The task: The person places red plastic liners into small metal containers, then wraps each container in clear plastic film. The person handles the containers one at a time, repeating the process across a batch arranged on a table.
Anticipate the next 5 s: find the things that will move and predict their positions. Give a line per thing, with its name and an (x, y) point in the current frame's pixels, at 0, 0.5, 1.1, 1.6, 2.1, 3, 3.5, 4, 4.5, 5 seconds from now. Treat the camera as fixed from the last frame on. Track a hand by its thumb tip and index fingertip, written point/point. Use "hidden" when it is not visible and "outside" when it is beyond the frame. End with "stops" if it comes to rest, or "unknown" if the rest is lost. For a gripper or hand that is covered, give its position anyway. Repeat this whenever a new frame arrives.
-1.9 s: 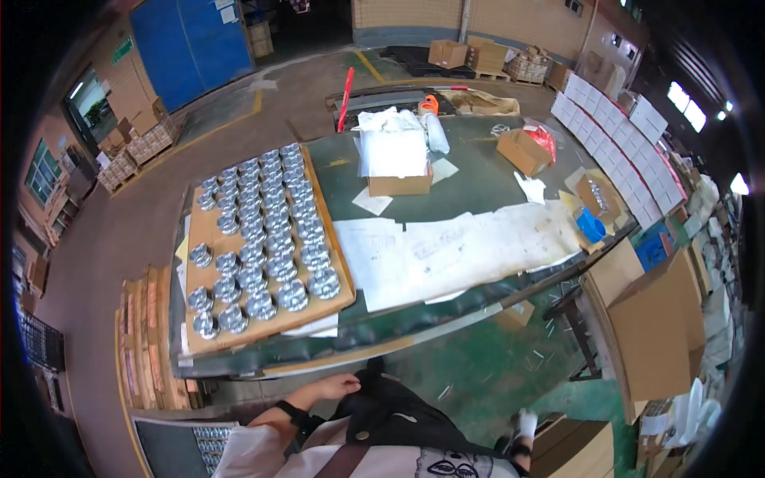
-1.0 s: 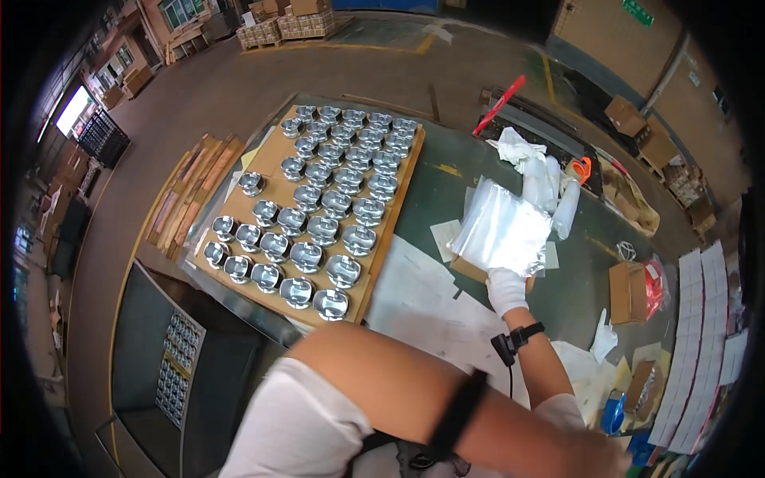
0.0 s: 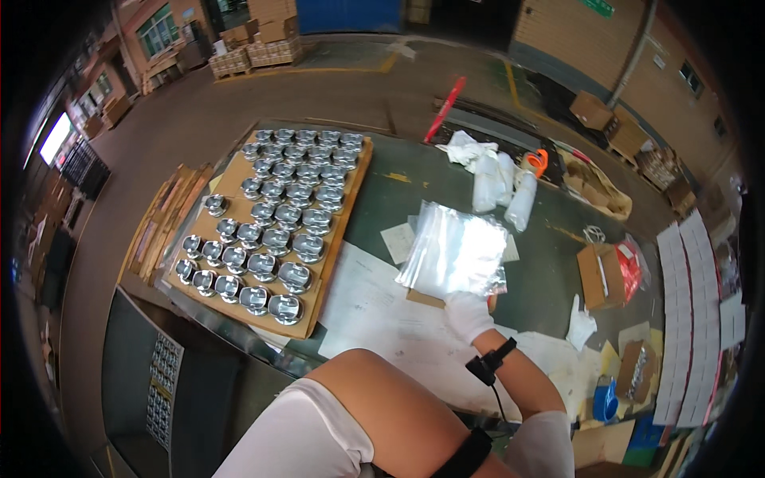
cardboard box of red liners: (452, 281) (444, 271) (451, 239) (451, 239) (451, 239) (441, 246) (428, 251) (439, 253) (431, 246) (431, 246)
stack of clear plastic bags: (455, 251) (447, 241) (463, 228) (436, 228) (443, 229) (397, 317) stops
bunch of red liners: hidden hidden hidden hidden hidden hidden hidden (463, 241) (472, 240) (386, 309)
left hand: outside (590, 439)/(584, 430) (349, 335)/(344, 334) (397, 212)/(375, 194) (423, 232)/(415, 216) (386, 366)/(400, 332) (389, 367)/(394, 338) (383, 361)/(387, 339) (402, 253)/(409, 251) (393, 299)/(406, 291)
right hand: (448, 305)/(453, 305) (442, 293)/(440, 294) (561, 283)/(574, 274) (497, 241)/(508, 240) (459, 266)/(469, 244) (443, 287)/(446, 280) (431, 252)/(454, 242) (468, 240)/(467, 238) (480, 234)/(482, 227) (397, 307)/(415, 273)

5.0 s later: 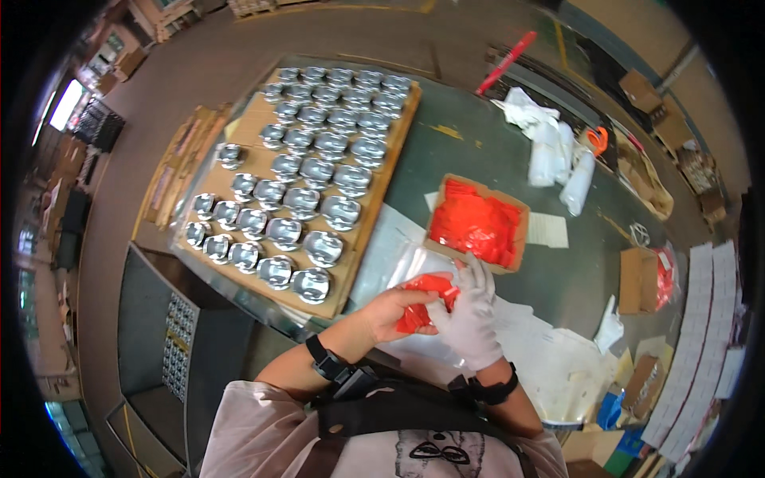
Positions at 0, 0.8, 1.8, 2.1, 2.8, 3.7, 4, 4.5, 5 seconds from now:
bunch of red liners: (424, 301) (280, 316) (227, 284) (234, 279) (233, 256) (229, 289) (226, 283) (216, 281) (230, 273)
red plastic liner: hidden hidden (352, 253) (344, 246) hidden (327, 246) stops
left hand: (435, 293)/(448, 279) (288, 315)/(301, 308) (228, 282)/(247, 272) (237, 276)/(253, 270) (234, 246)/(249, 243) (232, 289)/(243, 285) (227, 281)/(238, 272) (219, 280)/(233, 263) (233, 273)/(239, 270)
right hand: (437, 299)/(463, 262) (311, 324)/(315, 313) (349, 258)/(355, 254) (346, 248)/(352, 242) (308, 234)/(310, 227) (291, 278)/(292, 274) (266, 283)/(273, 269) (267, 218)/(270, 213) (236, 276)/(249, 268)

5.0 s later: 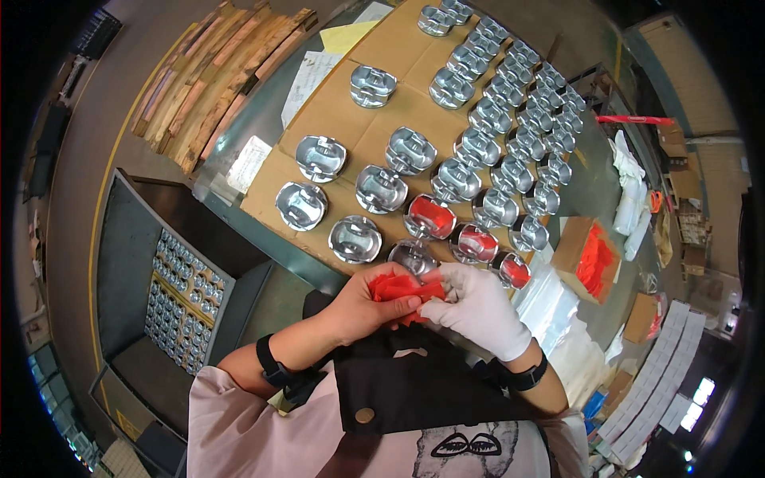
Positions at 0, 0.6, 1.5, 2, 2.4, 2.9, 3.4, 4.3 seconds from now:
bunch of red liners: (397, 293) (374, 255) (428, 202) (498, 216) (478, 203) (479, 174) (488, 171) (490, 164)
red plastic liner: (430, 289) (528, 219) (572, 231) (534, 233) stops
red plastic liner: hidden hidden hidden (520, 238) (540, 199) stops
red plastic liner: hidden hidden hidden hidden hidden (516, 204) (539, 146) (534, 141)
left hand: (417, 300)/(413, 291) (381, 263)/(396, 230) (442, 201)/(432, 191) (510, 227)/(503, 217) (489, 210)/(495, 202) (503, 193)/(490, 183) (495, 172)/(496, 164) (500, 153)/(497, 159)
right hand: (422, 306)/(423, 286) (532, 233)/(534, 223) (574, 246)/(577, 244) (527, 252)/(531, 241) (553, 210)/(552, 201) (518, 211)/(521, 195) (539, 154)/(544, 150) (603, 180)/(610, 171)

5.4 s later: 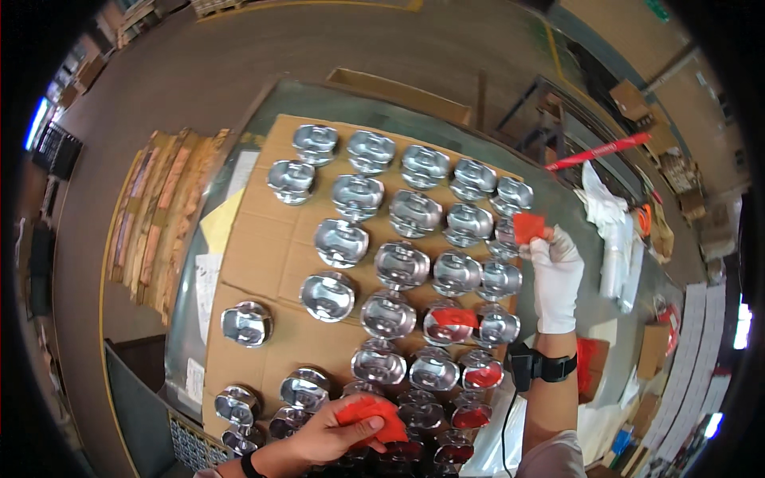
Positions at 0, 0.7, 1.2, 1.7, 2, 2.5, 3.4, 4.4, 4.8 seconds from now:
bunch of red liners: (372, 421) (374, 420) (340, 430) (351, 462) outside outside (573, 348) hidden hidden
red plastic liner: (530, 227) (514, 230) (319, 127) stops
clear plastic bag: hidden hidden hidden hidden hidden hidden hidden (549, 471) outside
left hand: (378, 421)/(393, 407) (382, 420)/(395, 408) (346, 431)/(359, 417) (350, 466)/(367, 450) outside/(375, 472) outside (593, 352)/(571, 330) (529, 454)/(525, 452) outside
right hand: (537, 241)/(537, 231) (522, 239)/(522, 229) (336, 122)/(342, 116) (344, 131)/(336, 115) (398, 276)/(398, 236) (581, 458)/(582, 441) (583, 448)/(582, 444) (543, 455)/(543, 447) (540, 476)/(533, 477)

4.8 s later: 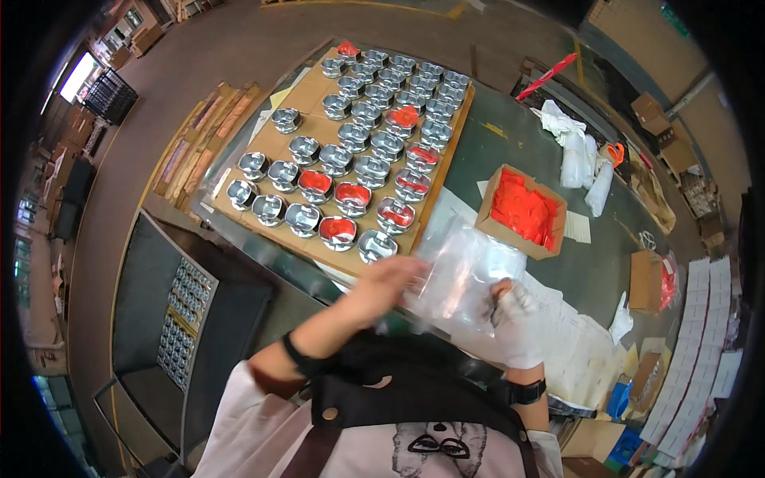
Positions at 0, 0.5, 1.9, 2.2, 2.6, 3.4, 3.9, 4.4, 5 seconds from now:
shiny metal container: (396, 215) (396, 214) (543, 340) (538, 336) (550, 315) (591, 213) stops
shiny metal container: (337, 232) (337, 232) (337, 232) (337, 232) (337, 232) (337, 232) (345, 232) (508, 229) (542, 319)
clear plastic bag: (454, 284) (213, 235) (543, 342) (538, 336) (549, 313) (590, 215) stops
clear plastic bag: hidden hidden hidden hidden hidden (509, 281) (233, 235) (375, 219) (565, 316)
left hand: (411, 272)/(422, 272) (210, 252)/(215, 237) (528, 345)/(530, 340) (520, 347)/(523, 341) (517, 315)/(513, 307) (500, 274)/(499, 272) (200, 246)/(211, 242) (422, 261)/(426, 253) (540, 345)/(549, 340)
right hand: (495, 288)/(485, 287) (396, 225)/(405, 217) (540, 355)/(547, 348) (532, 357)/(534, 348) (553, 321)/(553, 319) (511, 289)/(508, 290) (367, 237)/(372, 234) (473, 258)/(471, 243) (530, 325)/(536, 316)

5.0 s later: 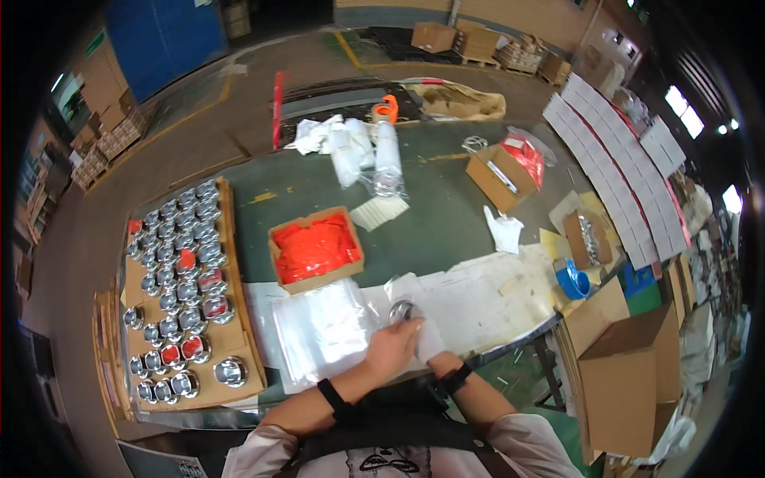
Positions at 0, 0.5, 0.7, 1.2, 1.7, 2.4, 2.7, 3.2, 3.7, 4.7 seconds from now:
red plastic liner: hidden (440, 307) (446, 304) (395, 244) (349, 191) (357, 184) (357, 184) (357, 184) hidden hidden
shiny metal container: (386, 183) (386, 183) (386, 183) (386, 183) (386, 183) (386, 183) (386, 183) (387, 177) (354, 146) (312, 159)
shiny metal container: (403, 313) (435, 301) (432, 305) (416, 286) (353, 189) (362, 182) (362, 182) (362, 182) (343, 164) (300, 173)
clear plastic bag: (386, 185) (386, 185) (386, 185) (386, 185) (386, 185) (386, 185) (386, 185) (389, 178) (353, 145) (314, 160)
clear plastic bag: (404, 304) (441, 297) (445, 299) (418, 280) (352, 180) (366, 170) (366, 170) (366, 170) (344, 160) (297, 175)
bundle of rolled clear plastic bags: (365, 153) (365, 153) (365, 153) (365, 153) (365, 153) (363, 147) (430, 127) (440, 155) (433, 159) (433, 159)
left hand: (416, 336)/(421, 325) (413, 290)/(418, 287) (425, 320)/(427, 309) (414, 311)/(411, 295) (362, 243)/(358, 236) (357, 141)/(353, 143) (421, 113)/(420, 123) (410, 202)/(422, 181) (350, 153)/(337, 144) (336, 333)/(331, 337)
right hand: (398, 325)/(403, 310) (447, 307)/(458, 294) (443, 309)/(441, 302) (428, 291)/(429, 288) (364, 180)/(366, 179) (377, 141)/(371, 135) (445, 126)/(439, 114) (443, 159)/(458, 139) (336, 197)/(346, 160) (460, 268)/(454, 260)

